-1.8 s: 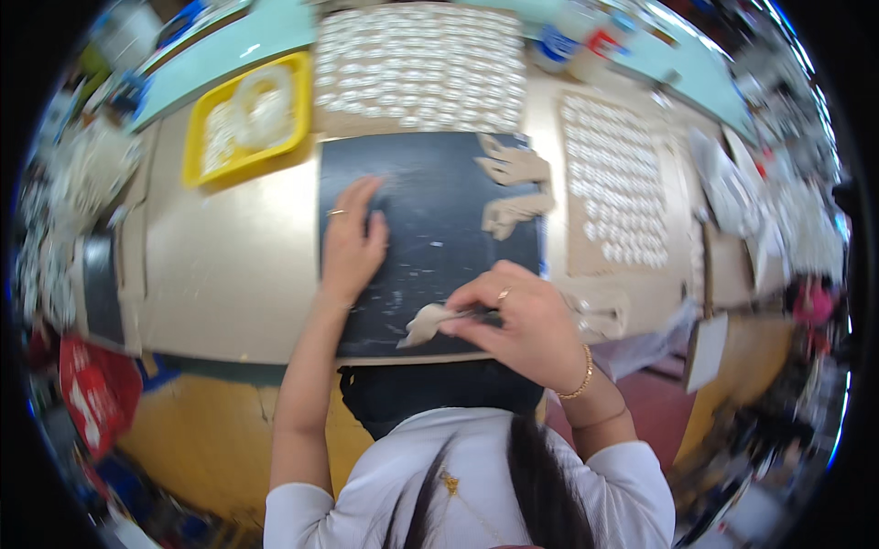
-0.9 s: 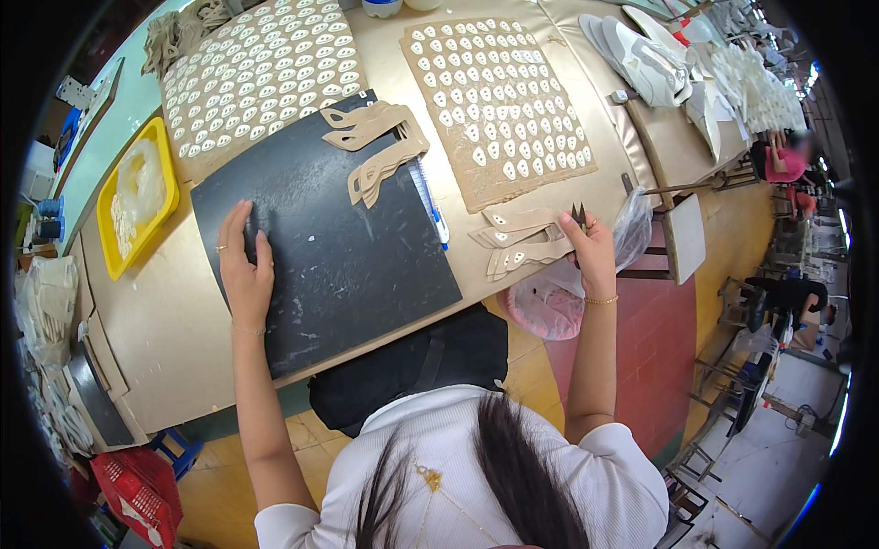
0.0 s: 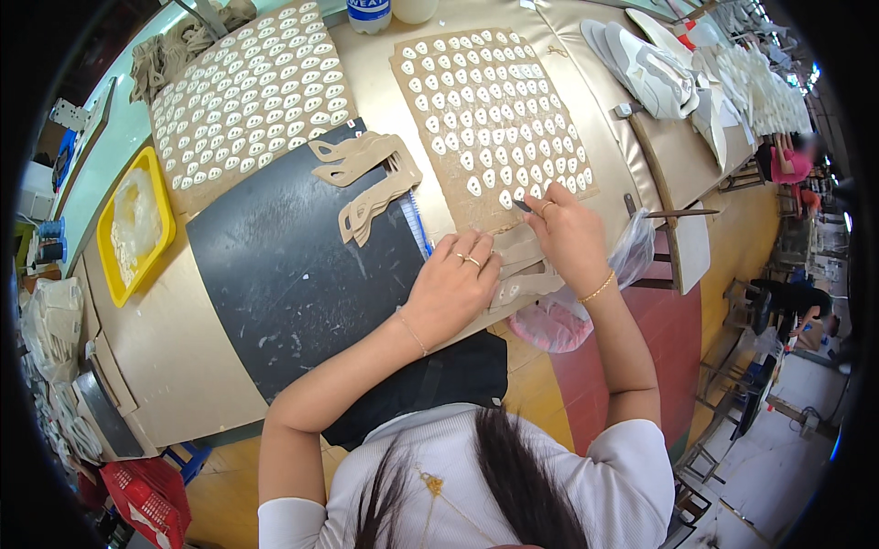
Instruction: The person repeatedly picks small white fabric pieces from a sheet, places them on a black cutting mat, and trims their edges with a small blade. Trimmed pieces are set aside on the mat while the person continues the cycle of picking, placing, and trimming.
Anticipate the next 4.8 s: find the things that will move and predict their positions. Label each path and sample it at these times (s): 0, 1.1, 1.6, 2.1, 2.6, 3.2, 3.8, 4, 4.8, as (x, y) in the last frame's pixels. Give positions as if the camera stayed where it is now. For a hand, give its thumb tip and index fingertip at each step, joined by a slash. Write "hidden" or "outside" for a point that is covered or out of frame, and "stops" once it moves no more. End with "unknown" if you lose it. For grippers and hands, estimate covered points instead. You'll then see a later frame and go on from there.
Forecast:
thread snips with green and blue handles: (526, 207) (530, 212) (529, 207) (440, 244) (351, 285) (414, 188) (358, 238) (361, 246) (359, 250)
beige U-shaped shoe panel: (376, 203) (376, 203) (376, 203) (376, 203) (376, 203) (379, 209) (338, 264) stops
small white two-hole fabric piece: (505, 199) (507, 192) (509, 190) (324, 271) stops
left hand: (489, 282)/(496, 255) (486, 285)/(491, 242) (486, 283)/(492, 249) (327, 305)/(309, 289) (330, 278)/(315, 254) (325, 298)/(312, 275) (332, 310)/(325, 297) (333, 314)/(324, 300) (339, 317)/(333, 288)
right hand: (529, 217)/(529, 201) (521, 212)/(513, 196) (521, 217)/(512, 194) (346, 280)/(338, 264) (350, 291)/(348, 269) (404, 191)/(392, 172) (341, 258)/(349, 241) (352, 259)/(353, 242) (352, 256)/(351, 244)

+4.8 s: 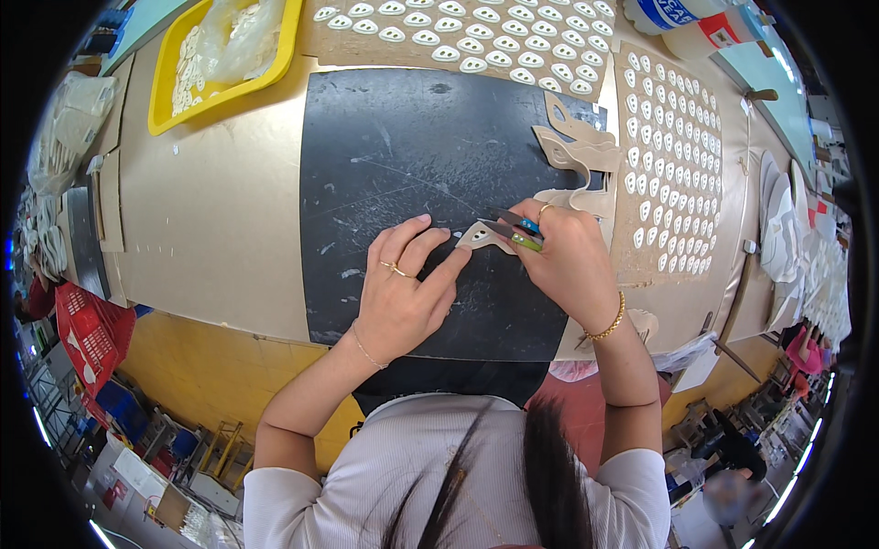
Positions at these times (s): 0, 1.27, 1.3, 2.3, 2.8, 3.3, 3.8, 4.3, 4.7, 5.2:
thread snips with green and blue handles: (516, 231) (517, 228) (517, 228) (507, 207) (506, 205) (498, 202) (496, 200) (503, 206) (507, 203) (506, 199)
beige U-shaped shoe panel: (494, 237) (488, 240) (488, 240) (492, 231) (491, 230) (489, 232) (488, 231) (484, 225) stops
left hand: (444, 279)/(464, 252) (458, 279)/(473, 251) (458, 278)/(473, 250) (442, 281)/(473, 245) (445, 280)/(473, 243) (450, 274)/(471, 234) (443, 278)/(466, 240) (448, 272)/(470, 240) (454, 268)/(478, 237) (458, 267)/(483, 233)
right hand: (506, 233)/(510, 219) (497, 239)/(516, 220) (497, 239)/(516, 220) (492, 227)/(515, 216) (492, 223)/(516, 212) (481, 221)/(517, 212) (483, 220)/(510, 206) (486, 228)/(513, 205) stops

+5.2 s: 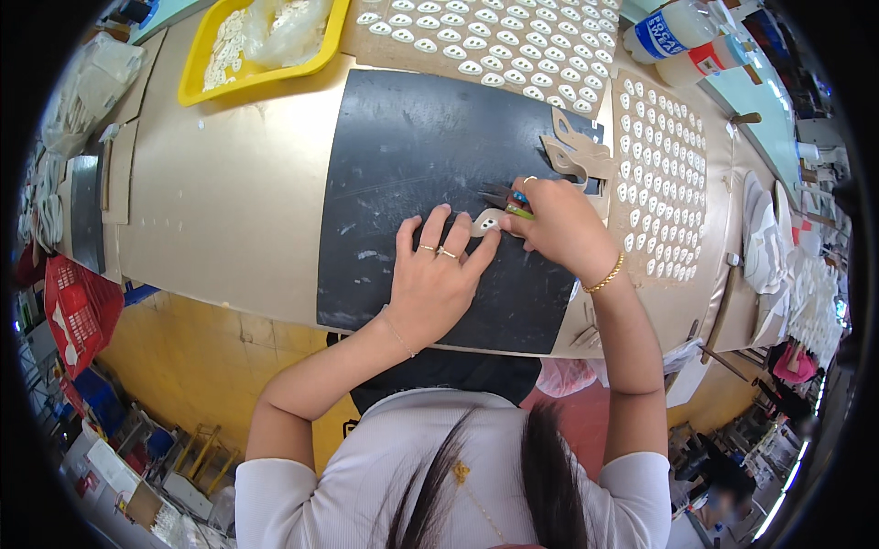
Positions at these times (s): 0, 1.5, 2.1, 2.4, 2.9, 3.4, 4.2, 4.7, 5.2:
thread snips with green and blue handles: (511, 202) (486, 70) (485, 67) (493, 52) (468, 57) (490, 74) (431, 221) (482, 211) (507, 199)
beige U-shaped shoe panel: (490, 220) (455, 214) (455, 214) (455, 214) (455, 214) (455, 214) (455, 214) (455, 214) (466, 222)
small white two-hole fabric piece: (488, 222) (425, 240) stops
small white two-hole fabric piece: hidden (464, 66) (464, 66) (454, 48) (456, 55) (467, 71) (411, 196) stops
left hand: (464, 262)/(490, 229) (452, 168)/(454, 126) (487, 126)/(479, 91) (486, 126)/(480, 90) (488, 126)/(481, 92) (484, 119)/(478, 90) (403, 214)/(396, 185) (403, 202)/(397, 178) (401, 219)/(402, 192)
right hand: (498, 224)/(517, 209) (484, 80)/(496, 68) (476, 71)/(483, 65) (476, 55)/(484, 46) (474, 65)/(477, 56) (498, 81)/(500, 78) (419, 221)/(433, 212) (457, 229)/(479, 190) (480, 207)/(493, 191)

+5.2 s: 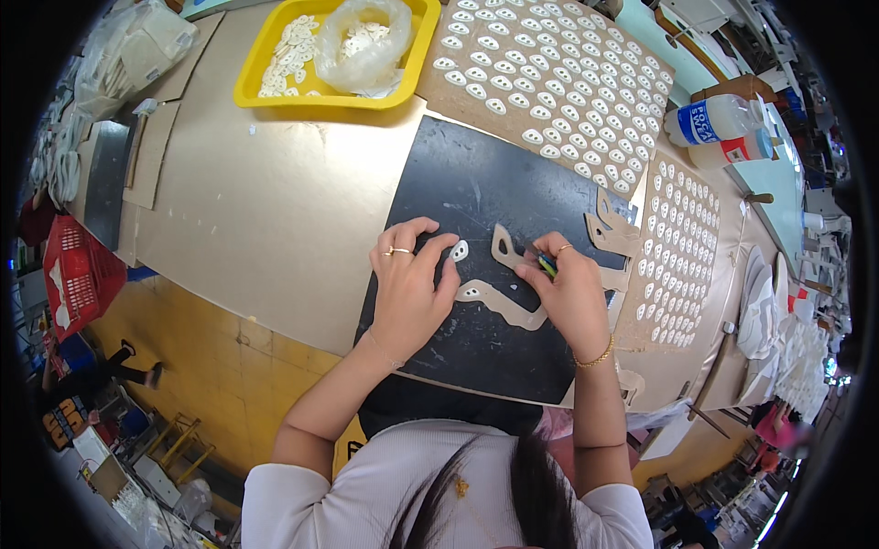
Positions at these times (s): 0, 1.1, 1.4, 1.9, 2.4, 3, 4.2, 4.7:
thread snips with green and blue handles: (544, 264) (472, 238) (466, 236) (465, 233) (463, 238) (529, 192) (517, 241) (507, 236)
beige U-shaped shoe panel: (512, 284) (486, 261) (484, 256) (483, 254) (479, 258) (490, 234) (484, 227) (484, 225)
left hand: (447, 267)/(452, 243) (425, 298)/(440, 270) (427, 301)/(443, 268) (429, 303)/(448, 267) (429, 298)/(457, 264) (443, 295)/(456, 266) stops
right hand: (519, 267)/(532, 254) (473, 247)/(468, 237) (476, 244)/(473, 231) (474, 242)/(471, 230) (477, 248)/(468, 229) (508, 203)/(506, 189) (482, 246)/(503, 243) (481, 247)/(499, 236)

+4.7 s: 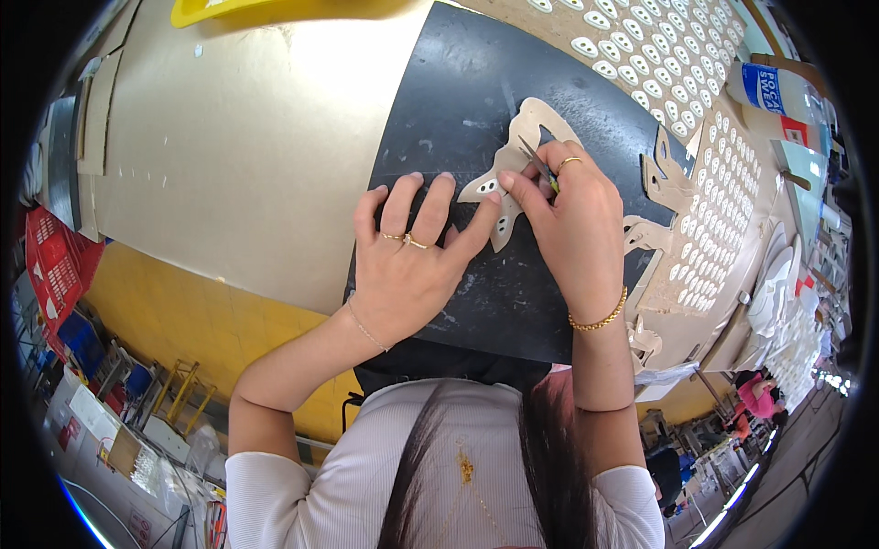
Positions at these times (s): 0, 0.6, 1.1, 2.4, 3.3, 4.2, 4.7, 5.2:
thread snips with green and blue handles: (541, 167) (536, 170) (532, 177) (571, 135) (640, 376) (674, 295) (671, 297) (687, 304)
beige U-shaped shoe panel: (522, 156) (519, 155) (523, 155) (514, 151) (635, 351) (656, 370) stops
small white two-hole fabric piece: (503, 224) (501, 223) (501, 224) (493, 201) hidden hidden hidden hidden
small white two-hole fabric piece: (486, 187) (486, 186) (490, 185) (476, 165) hidden hidden hidden hidden
left hand: (450, 231)/(479, 202) (446, 231)/(483, 197) (443, 226)/(476, 187) (447, 220)/(460, 172) (401, 187)/(410, 140) (588, 333)/(619, 323) (595, 323)/(621, 309) (601, 324)/(628, 314)
right hand: (507, 180)/(530, 167) (506, 186)/(529, 166) (509, 188)/(531, 171) (542, 131)/(567, 119) (633, 362)/(633, 353) (669, 303)/(674, 297) (668, 297)/(672, 290) (682, 304)/(685, 294)

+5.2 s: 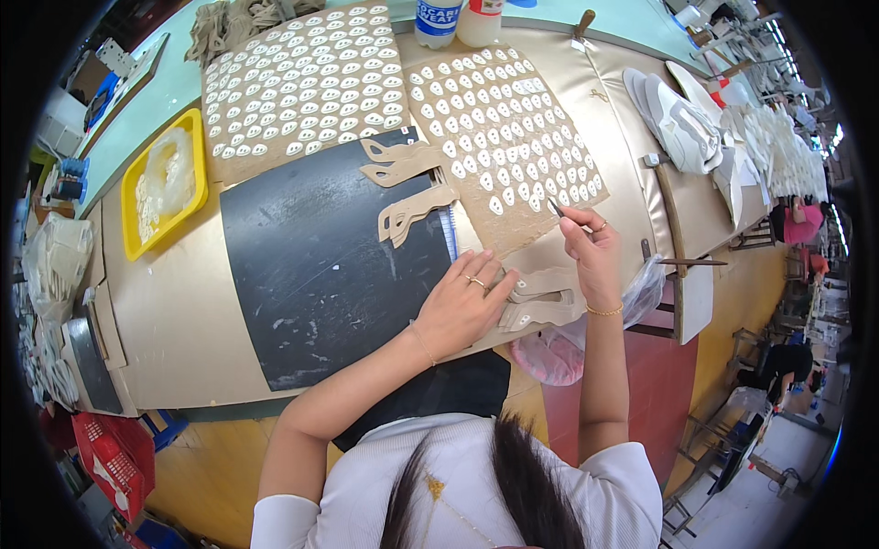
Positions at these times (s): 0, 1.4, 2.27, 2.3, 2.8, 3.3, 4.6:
thread snips with green and blue handles: (566, 218) (543, 218) (423, 262) (423, 262) (430, 254) (453, 219) (430, 226)
small white two-hole fabric piece: (554, 205) (513, 221) (358, 297) (358, 297) (349, 290) (336, 299) (343, 299)
left hand: (498, 302)/(511, 274) (499, 302)/(507, 276) (359, 312)/(343, 287) (359, 311)/(343, 287) (349, 302)/(343, 292) (331, 310)/(327, 308) (336, 321)/(324, 305)
right hand: (559, 223)/(558, 213) (537, 226)/(535, 216) (401, 270)/(401, 246) (403, 269)/(402, 245) (414, 261)/(412, 243) (437, 223)/(430, 201) (433, 234)/(427, 224)

